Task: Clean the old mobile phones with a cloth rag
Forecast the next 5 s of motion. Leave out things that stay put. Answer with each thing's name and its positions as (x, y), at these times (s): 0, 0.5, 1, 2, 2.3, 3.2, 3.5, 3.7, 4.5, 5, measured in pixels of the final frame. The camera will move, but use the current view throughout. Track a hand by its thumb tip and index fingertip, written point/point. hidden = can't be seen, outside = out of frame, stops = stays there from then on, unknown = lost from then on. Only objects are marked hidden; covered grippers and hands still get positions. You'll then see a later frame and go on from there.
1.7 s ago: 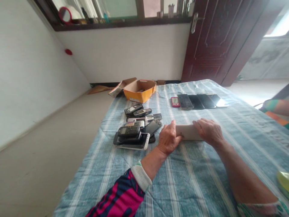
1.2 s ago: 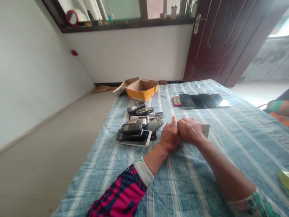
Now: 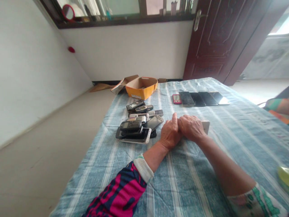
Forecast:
pale gold smartphone: (193, 128) (188, 128) (188, 126) (190, 126) (187, 124) (183, 124) (183, 123) (182, 123) stops
small white cloth rag: hidden hidden (204, 115) (201, 119) (200, 119) (200, 129) (204, 122) (199, 120) (182, 124) (186, 123)
left hand: (182, 128)/(175, 113) (183, 132)/(175, 113) (182, 131)/(178, 118) (185, 134)/(185, 119) (183, 132)/(181, 118) (182, 132)/(177, 118) (181, 131)/(176, 120) (183, 131)/(176, 123) (181, 130)/(175, 126) (182, 132)/(175, 126)
right hand: (179, 120)/(182, 125) (185, 118)/(190, 124) (205, 110)/(202, 123) (203, 114)/(200, 119) (198, 117)/(196, 115) (196, 122)/(196, 126) (204, 119)/(202, 121) (201, 118)/(197, 117) (187, 130)/(179, 126) (190, 129)/(181, 127)

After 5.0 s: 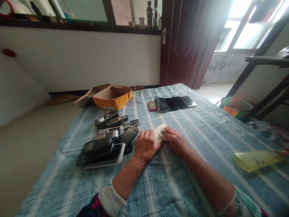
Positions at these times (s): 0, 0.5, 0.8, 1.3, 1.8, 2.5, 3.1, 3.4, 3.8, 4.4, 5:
small white cloth rag: (163, 132) (163, 133) (158, 138) (161, 137) (160, 133) (154, 135) (147, 141) (159, 132) (159, 133) (155, 138) (155, 137)
left hand: (161, 142)/(153, 136) (157, 148)/(153, 137) (151, 151)/(149, 138) (151, 150)/(149, 139) (152, 151)/(148, 138) (152, 151)/(147, 136) (150, 151)/(144, 134) stops
right hand: (167, 137)/(160, 137) (169, 136)/(161, 136) (162, 141)/(157, 142) (164, 141)/(158, 139) (163, 136)/(158, 137) (156, 137)/(154, 138) (149, 145)/(147, 145) (160, 135)/(157, 136) (161, 136)/(157, 136) (159, 142)/(154, 139) (160, 140)/(155, 138)

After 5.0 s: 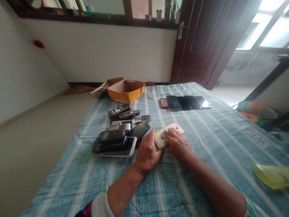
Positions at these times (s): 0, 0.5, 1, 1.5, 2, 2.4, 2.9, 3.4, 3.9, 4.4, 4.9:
small white cloth rag: (165, 134) (161, 138) (171, 138) (170, 140) (166, 142) (157, 139) (155, 136) (156, 136) (164, 133) (177, 134) (175, 135)
left hand: (160, 147)/(156, 129) (161, 146)/(155, 130) (161, 147)/(157, 129) (159, 148)/(157, 129) (153, 144)/(155, 129) (151, 142)/(153, 129) (151, 140)/(152, 129) (152, 141)/(153, 129) (151, 143)/(153, 130) stops
right hand: (171, 137)/(165, 135) (166, 144)/(160, 139) (174, 144)/(168, 140) (172, 146)/(168, 143) (168, 148)/(164, 145) (159, 146)/(156, 144) (155, 145)/(153, 143) (157, 141)/(155, 139) (165, 136)/(163, 137) (180, 139)/(176, 136) (179, 140)/(174, 136)

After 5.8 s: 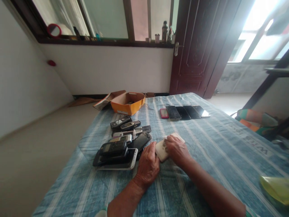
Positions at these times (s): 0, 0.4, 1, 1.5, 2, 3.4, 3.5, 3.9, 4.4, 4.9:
small white cloth rag: (166, 145) (171, 140) (172, 143) (170, 148) (177, 142) (169, 146) (175, 142) (171, 141) (175, 138) (173, 142)
right hand: (166, 146)/(165, 149) (170, 143)/(168, 143) (175, 148)/(170, 142) (174, 152)/(169, 147) (181, 147)/(174, 143) (172, 152)/(169, 150) (177, 148)/(173, 146) (173, 146)/(171, 148) (175, 140)/(173, 141) (176, 147)/(174, 148)

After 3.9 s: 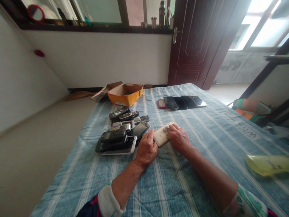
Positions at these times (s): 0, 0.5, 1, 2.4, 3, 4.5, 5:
small white cloth rag: (167, 130) (171, 127) (170, 130) (153, 137) hidden (167, 126) (154, 133)
left hand: (153, 141)/(155, 131) (153, 142)/(155, 130) (153, 142)/(155, 130) (150, 137)/(151, 128) (149, 139)/(150, 128) (152, 141)/(152, 128) (153, 141)/(152, 129)
right hand: (169, 134)/(167, 135) (171, 129)/(170, 129) (172, 134)/(170, 135) (153, 143)/(153, 143) (151, 139)/(151, 137) (170, 127)/(169, 129) (155, 138)/(154, 137)

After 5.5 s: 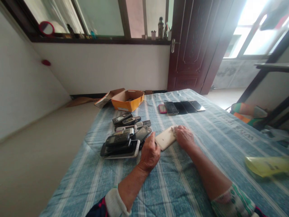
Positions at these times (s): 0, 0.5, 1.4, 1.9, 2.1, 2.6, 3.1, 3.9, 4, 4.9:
small white cloth rag: (175, 130) (164, 137) (157, 141) (156, 140) (155, 139) (153, 140) (152, 138) (157, 143) (158, 143) (157, 139)
left hand: (155, 145)/(156, 132) (155, 144)/(155, 132) (156, 145)/(154, 134) (155, 144)/(154, 133) (152, 142)/(153, 132) (150, 139)/(151, 130) (149, 138)/(150, 129) (154, 141)/(155, 132) (155, 141)/(155, 132) (155, 142)/(156, 134)
right hand: (177, 132)/(176, 134) (167, 139)/(165, 141) (159, 146)/(157, 142) (159, 147)/(157, 145) (156, 146)/(155, 146) (153, 147)/(152, 144) (153, 147)/(151, 146) (161, 152)/(159, 150) (162, 150)/(160, 150) (159, 147)/(158, 149)

